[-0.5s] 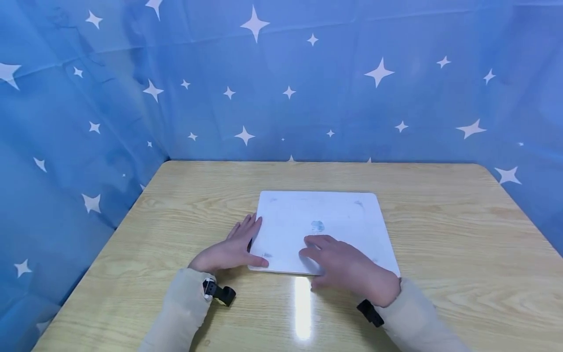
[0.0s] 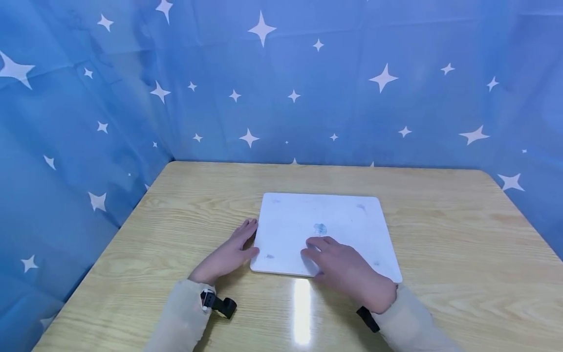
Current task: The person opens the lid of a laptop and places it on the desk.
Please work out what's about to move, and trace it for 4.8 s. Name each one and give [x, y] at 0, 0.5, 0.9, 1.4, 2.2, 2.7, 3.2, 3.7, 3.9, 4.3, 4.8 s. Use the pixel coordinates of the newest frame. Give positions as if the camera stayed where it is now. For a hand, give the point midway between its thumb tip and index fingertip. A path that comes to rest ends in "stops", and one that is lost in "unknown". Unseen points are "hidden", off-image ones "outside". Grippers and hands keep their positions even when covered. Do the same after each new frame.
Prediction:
left hand: [264, 234] [267, 249] [270, 249] stops
right hand: [317, 269] [319, 268] [323, 266] [325, 267] [325, 264] [329, 265] [331, 262] [332, 250] [334, 245] [328, 231] [331, 217]

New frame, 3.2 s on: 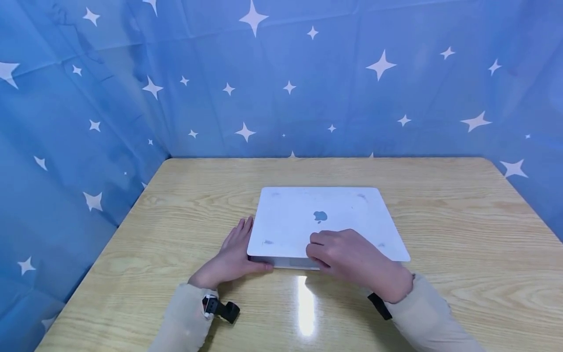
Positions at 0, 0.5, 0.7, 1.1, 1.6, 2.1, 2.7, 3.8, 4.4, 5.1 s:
silver laptop: [325, 225] [324, 224] [324, 224] [323, 222] [321, 222] [321, 223] [318, 213] [316, 202] stops
right hand: [329, 257] [330, 245] [331, 240] [325, 226] [328, 212] [328, 200] [324, 170] [321, 145] [321, 139] [323, 136]

